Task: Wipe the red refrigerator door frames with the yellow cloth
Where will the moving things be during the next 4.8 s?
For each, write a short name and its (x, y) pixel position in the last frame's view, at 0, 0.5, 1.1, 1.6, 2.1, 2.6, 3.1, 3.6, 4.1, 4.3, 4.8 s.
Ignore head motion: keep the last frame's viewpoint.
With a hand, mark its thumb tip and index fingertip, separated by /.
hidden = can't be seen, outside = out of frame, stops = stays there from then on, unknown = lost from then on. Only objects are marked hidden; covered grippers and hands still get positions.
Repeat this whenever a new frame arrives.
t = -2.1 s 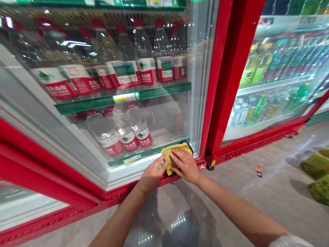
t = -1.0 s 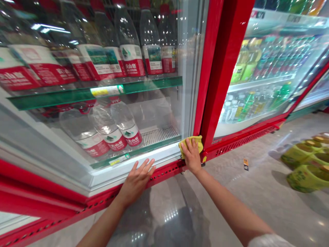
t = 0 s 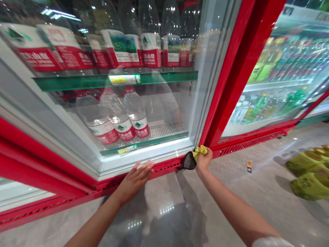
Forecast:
yellow cloth with black trim: (185, 160) (183, 160) (170, 166) (126, 179) (118, 183) (91, 180) (98, 189) (131, 181) (134, 175) (158, 167) (171, 161)
left hand: (145, 178)/(153, 173) (135, 186)/(145, 179) (114, 204)/(128, 190) (98, 214)/(108, 194) (85, 227)/(97, 206) (69, 238)/(82, 212) (65, 245)/(78, 218) (67, 241)/(83, 214) (96, 214)/(108, 195) (106, 207)/(116, 190) (133, 191)/(142, 178)

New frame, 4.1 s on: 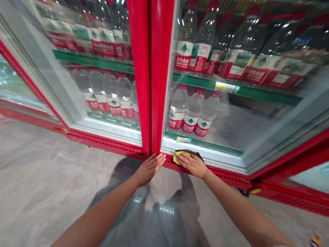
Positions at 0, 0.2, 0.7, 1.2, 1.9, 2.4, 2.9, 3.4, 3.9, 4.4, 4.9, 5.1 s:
yellow cloth with black trim: (186, 157) (206, 162) (218, 164) (230, 167) (265, 161) (264, 152) (253, 150) (247, 145) (213, 139) (194, 128) (184, 128) (175, 131)
left hand: (156, 168)/(166, 160) (162, 167)/(173, 160) (181, 168)/(192, 163) (190, 165)/(203, 162) (197, 160)/(211, 157) (203, 159)/(218, 156) (192, 155)/(205, 149) (182, 150)/(195, 140) (168, 149)/(177, 139) (149, 153)/(158, 142) (140, 154)/(147, 141) (140, 153)/(145, 140)
right hand: (183, 164)/(176, 160) (207, 169)/(196, 165) (218, 171)/(209, 167) (230, 174)/(221, 170) (264, 165)/(253, 155) (252, 155)/(249, 144) (241, 156)/(234, 146) (232, 151)/(225, 142) (205, 147)/(195, 139) (184, 138)/(175, 129) (175, 136)/(165, 131) (167, 139)/(159, 133)

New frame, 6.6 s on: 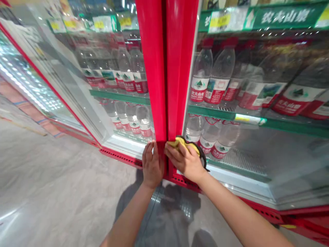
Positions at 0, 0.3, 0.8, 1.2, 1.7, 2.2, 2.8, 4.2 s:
yellow cloth with black trim: (186, 148) (189, 107) hidden hidden hidden hidden hidden hidden
red-framed glass refrigerator door: (116, 89) (116, 89) (116, 89) (116, 89) outside outside outside hidden
left hand: (159, 157)/(155, 143) (153, 142)/(149, 122) unknown
right hand: (173, 159)/(165, 153) (169, 124)/(159, 115) unknown

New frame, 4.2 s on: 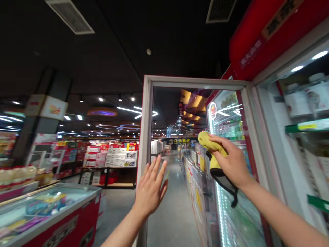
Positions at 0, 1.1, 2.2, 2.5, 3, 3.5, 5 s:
yellow cloth with black trim: (217, 156) (149, 78) (164, 114) (163, 99) (176, 110) (181, 112) (211, 98)
red-framed glass refrigerator door: (200, 175) (187, 154) (186, 154) (186, 155) (185, 158) (191, 157) (187, 150)
left hand: (164, 175)/(166, 159) (159, 148)/(158, 131) (149, 142)/(144, 128) (150, 143)/(149, 130) (153, 145)/(151, 132) (158, 129)/(158, 118) (189, 120)/(181, 111)
right hand: (212, 149)/(207, 141) (137, 82)/(137, 81) (157, 117)/(149, 112) (153, 102)/(151, 95) (163, 111)/(163, 103) (172, 111)/(169, 104) (203, 100)/(198, 95)

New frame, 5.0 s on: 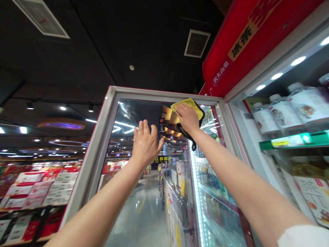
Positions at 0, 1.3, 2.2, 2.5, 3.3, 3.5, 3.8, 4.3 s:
yellow cloth with black trim: (188, 113) (213, 114) (226, 110) (232, 128) (215, 115) (205, 124) (209, 117) (205, 120)
red-framed glass refrigerator door: (157, 182) (162, 174) (162, 172) (161, 171) (162, 176) (162, 177) (161, 179) (160, 181)
left hand: (161, 138)/(153, 126) (172, 134)/(170, 122) (173, 134)/(171, 121) (173, 134)/(172, 120) (172, 134)/(170, 121) stops
right hand: (179, 114)/(174, 109) (203, 112)/(202, 105) (217, 108)/(210, 101) (218, 125)/(216, 117) (206, 113)/(202, 107) (198, 126)/(193, 116) (197, 117)/(196, 108) (195, 118)/(192, 110)

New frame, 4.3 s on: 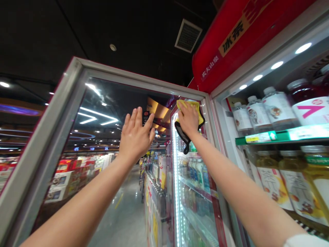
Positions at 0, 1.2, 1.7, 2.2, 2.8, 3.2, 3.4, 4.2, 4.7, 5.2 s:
yellow cloth with black trim: (190, 115) (162, 116) (161, 117) (160, 117) (142, 116) (149, 122) (130, 116) (117, 121) (101, 138) (83, 110)
red-framed glass refrigerator door: (136, 180) (147, 185) (145, 188) (143, 200) (135, 210) (128, 216) (127, 216) (121, 225) (122, 227) (116, 224)
left hand: (153, 130)/(153, 114) (113, 150)/(119, 133) (115, 152)/(121, 134) (103, 160)/(115, 143) (90, 164)/(107, 148) (86, 165)/(103, 150) (81, 166)/(100, 150) (57, 166)/(56, 135) (54, 167)/(58, 138) (41, 172)/(39, 140)
right hand: (180, 112)/(178, 103) (151, 114)/(149, 105) (148, 115)/(147, 106) (146, 117)/(145, 108) (127, 114)/(127, 105) (133, 120)/(132, 111) (117, 117)/(115, 107) (103, 122)/(95, 116) (86, 142)/(65, 135) (68, 119)/(44, 111)

